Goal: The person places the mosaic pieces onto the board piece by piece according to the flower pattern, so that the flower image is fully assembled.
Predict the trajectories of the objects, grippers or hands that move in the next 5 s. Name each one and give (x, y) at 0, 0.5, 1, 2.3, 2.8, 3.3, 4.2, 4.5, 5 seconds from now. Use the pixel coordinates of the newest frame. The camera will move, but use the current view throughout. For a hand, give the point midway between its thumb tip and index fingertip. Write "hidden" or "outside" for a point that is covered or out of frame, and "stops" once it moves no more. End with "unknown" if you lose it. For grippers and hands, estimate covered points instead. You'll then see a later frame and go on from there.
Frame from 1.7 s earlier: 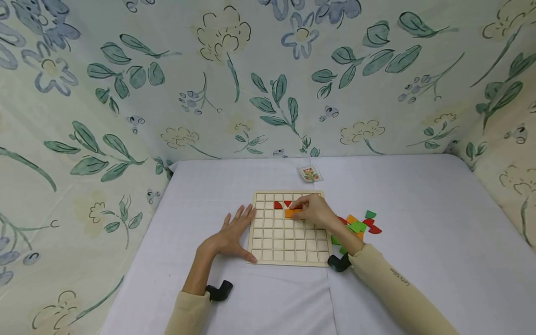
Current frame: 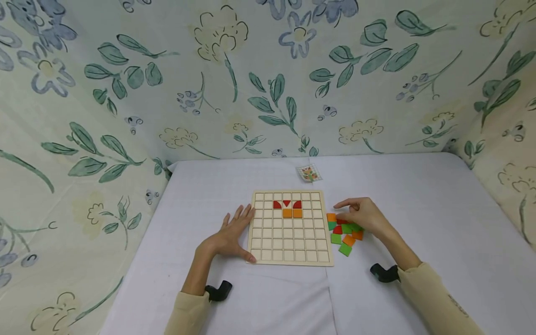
orange square tile: (331, 217) (331, 217) (333, 212) (330, 209) (329, 208) (329, 208) (314, 204) (290, 212) (280, 213)
right hand: (340, 213) (339, 215) (339, 211) (338, 211) (337, 209) (336, 209) (318, 207) (296, 213) (285, 214)

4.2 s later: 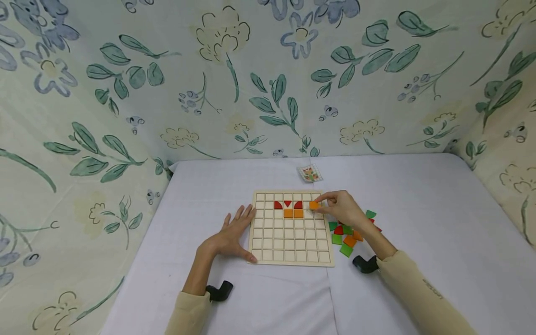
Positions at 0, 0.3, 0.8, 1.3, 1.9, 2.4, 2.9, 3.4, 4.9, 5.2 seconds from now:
orange square tile: (315, 205) (291, 212) (281, 213) stops
right hand: (319, 207) (297, 214) (286, 214) (285, 215) (290, 212) (328, 208) (357, 215) (362, 221) stops

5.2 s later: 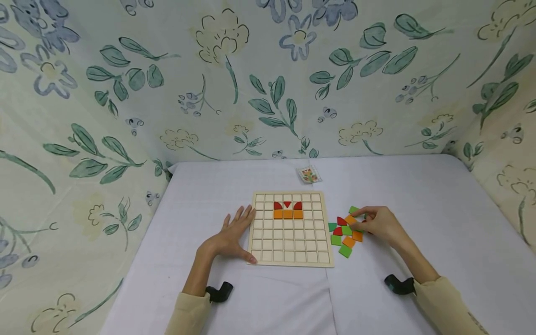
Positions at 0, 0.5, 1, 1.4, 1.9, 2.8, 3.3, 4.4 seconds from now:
orange square tile: (351, 220) (352, 215) (350, 215) (350, 214) (349, 212) (296, 221) (293, 224) (287, 224)
right hand: (357, 221) (360, 216) (357, 217) (358, 216) (356, 215) (300, 223) (298, 226) (294, 226)

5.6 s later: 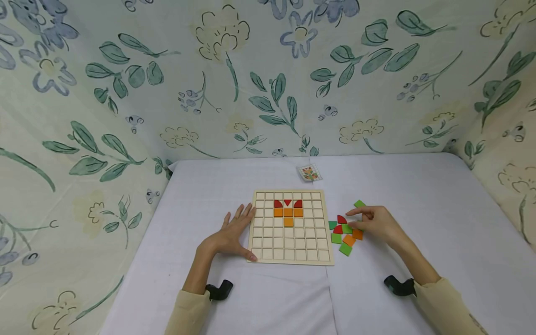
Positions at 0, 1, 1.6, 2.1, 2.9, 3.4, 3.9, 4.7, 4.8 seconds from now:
teal quarter-circle tile: (332, 224) (333, 224) (335, 222) (334, 219) (332, 217) (336, 212) (312, 219) (300, 222) (300, 222)
right hand: (353, 220) (336, 226) (339, 224) (338, 221) (336, 219) (339, 214) (314, 221) (305, 223) (305, 223)

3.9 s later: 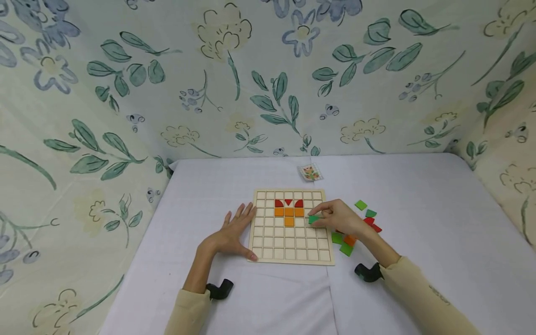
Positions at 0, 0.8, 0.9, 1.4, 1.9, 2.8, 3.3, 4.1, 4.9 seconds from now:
teal quarter-circle tile: (313, 219) (301, 222) stops
red quarter-circle tile: (369, 221) (369, 221) (369, 221) (369, 221) (369, 221) (369, 221) (361, 219) stops
right hand: (315, 221) (306, 223) (306, 223) (303, 222) (322, 217) (380, 213) (374, 217) (369, 212) (369, 212)

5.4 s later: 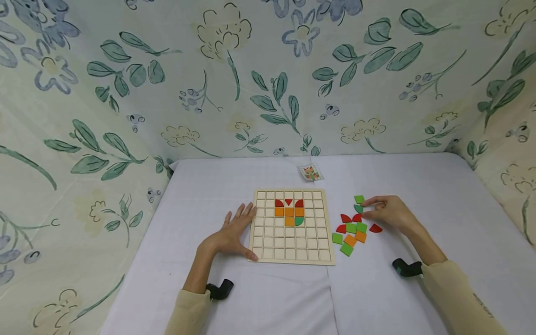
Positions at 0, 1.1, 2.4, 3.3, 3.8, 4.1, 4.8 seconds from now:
teal quarter-circle tile: (358, 208) (295, 217) (280, 221) stops
right hand: (368, 211) (302, 219) (287, 223) (331, 216) (361, 218) (369, 224) (374, 225)

